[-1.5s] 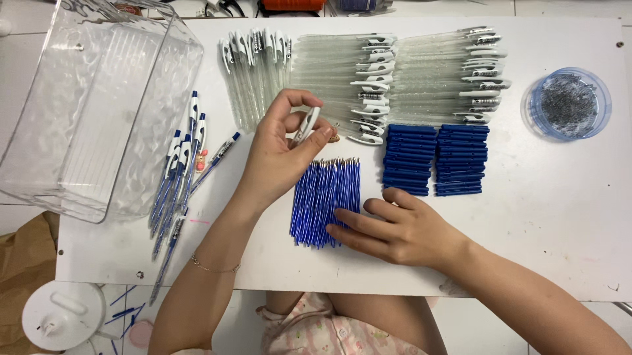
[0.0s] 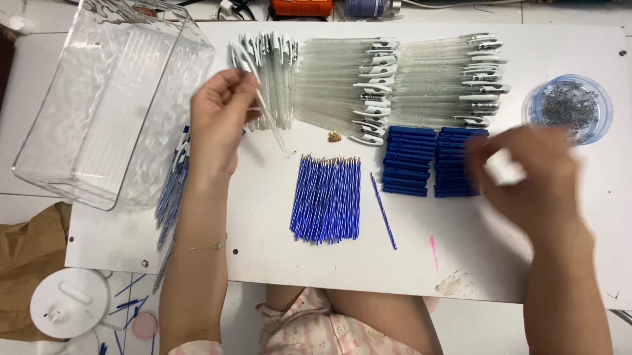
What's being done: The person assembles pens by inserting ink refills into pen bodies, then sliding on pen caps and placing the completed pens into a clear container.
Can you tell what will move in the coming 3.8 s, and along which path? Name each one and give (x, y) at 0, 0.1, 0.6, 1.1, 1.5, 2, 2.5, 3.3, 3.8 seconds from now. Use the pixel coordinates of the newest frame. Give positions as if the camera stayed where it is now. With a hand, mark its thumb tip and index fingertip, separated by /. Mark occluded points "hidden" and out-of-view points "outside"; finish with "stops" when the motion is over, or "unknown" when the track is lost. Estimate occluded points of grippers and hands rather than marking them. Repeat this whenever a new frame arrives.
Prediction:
clear pen barrel with white clip: (262, 104) (248, 93) (227, 75) (236, 83) hidden hidden hidden hidden hidden
blue ink refill: (383, 211) (383, 211) (372, 207) (359, 203) (359, 204) hidden hidden hidden hidden
clear pen with white clip and blue refill: (224, 150) (224, 150) (224, 150) (224, 155) (225, 158) (226, 162) (395, 218) (369, 211) (355, 206)
dark blue pen plunger cap: (241, 134) (241, 134) (241, 134) (241, 134) (244, 138) (249, 143) (407, 203) (449, 166) (432, 171)
left hand: (254, 79)/(254, 77) (236, 68)/(237, 70) (219, 53)/(215, 54) (229, 60)/(224, 68) (221, 66)/(226, 69) (234, 160)/(227, 158) (366, 208)/(383, 216) (344, 222)/(376, 203) (345, 211)/(359, 197)
right hand: (476, 143)/(483, 162) (424, 202)/(419, 201) (385, 237)/(377, 233) (371, 232)/(361, 226) (373, 233)/(359, 219) (369, 227)/(361, 224) (410, 207)/(410, 204) (485, 163)/(491, 164) (429, 176)/(434, 177)

